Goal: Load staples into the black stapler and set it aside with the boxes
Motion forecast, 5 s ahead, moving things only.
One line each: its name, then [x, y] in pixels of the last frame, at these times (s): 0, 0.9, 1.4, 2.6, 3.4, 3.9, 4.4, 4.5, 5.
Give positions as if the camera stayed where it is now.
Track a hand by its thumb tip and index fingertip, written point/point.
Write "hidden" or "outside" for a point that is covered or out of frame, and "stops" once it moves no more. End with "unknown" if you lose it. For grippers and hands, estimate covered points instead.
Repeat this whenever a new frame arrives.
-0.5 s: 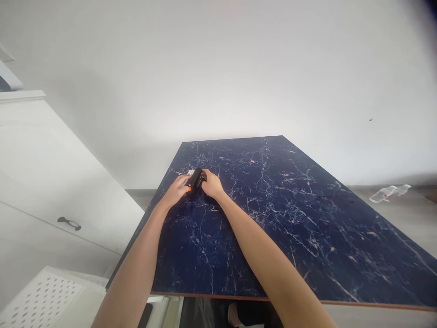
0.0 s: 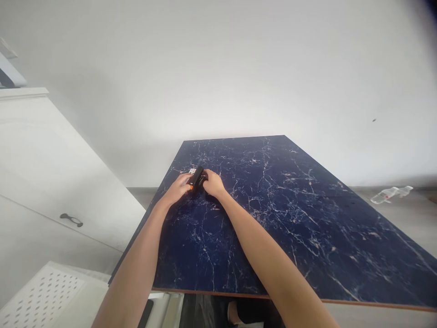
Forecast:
right hand: [207, 182]/[201, 173] [207, 182]/[201, 173] [208, 180]/[204, 170] [217, 176]/[210, 170] [216, 178]/[207, 177] stops

